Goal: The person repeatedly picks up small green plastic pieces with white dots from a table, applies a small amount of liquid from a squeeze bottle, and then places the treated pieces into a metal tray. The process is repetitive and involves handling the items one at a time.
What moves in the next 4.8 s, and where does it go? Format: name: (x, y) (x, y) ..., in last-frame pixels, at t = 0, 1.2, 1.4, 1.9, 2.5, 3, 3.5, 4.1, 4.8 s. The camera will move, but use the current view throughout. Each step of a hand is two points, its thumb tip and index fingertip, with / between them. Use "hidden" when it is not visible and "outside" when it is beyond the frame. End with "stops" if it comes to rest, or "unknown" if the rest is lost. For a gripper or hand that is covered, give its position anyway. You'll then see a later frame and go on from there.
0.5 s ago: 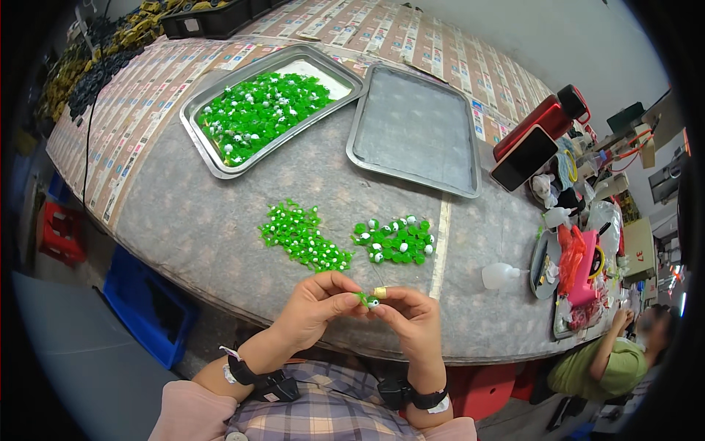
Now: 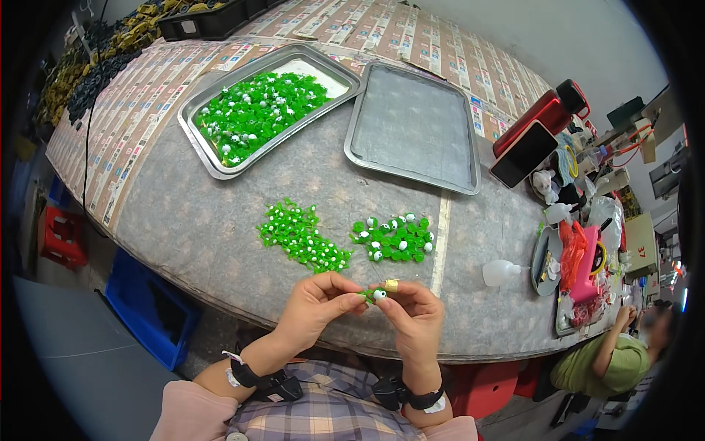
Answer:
green plastic piece with white ball: (374, 295) (367, 311) (344, 253) hidden hidden hidden hidden hidden hidden
small green plastic piece with white dot: hidden hidden hidden hidden hidden (376, 308) (367, 296) (376, 303) (372, 307)
translucent white squeeze bottle: (499, 273) (499, 273) (499, 273) (499, 273) (499, 273) (474, 287) (417, 312) (426, 320) (480, 317)
left hand: (356, 297)/(357, 292) (354, 314)/(353, 307) (328, 256)/(325, 248) (355, 244)/(352, 236) (362, 260)/(363, 259) (375, 312)/(377, 302) (369, 305)/(372, 291) (367, 306)/(379, 295) (361, 306)/(369, 298)
right hand: (382, 302)/(388, 287) (374, 314)/(371, 298) (382, 298)/(383, 278) (404, 289)/(406, 280) (525, 288)/(535, 281) (462, 294)/(474, 271) (412, 327)/(408, 295) (422, 338)/(427, 297) (482, 333)/(493, 307)

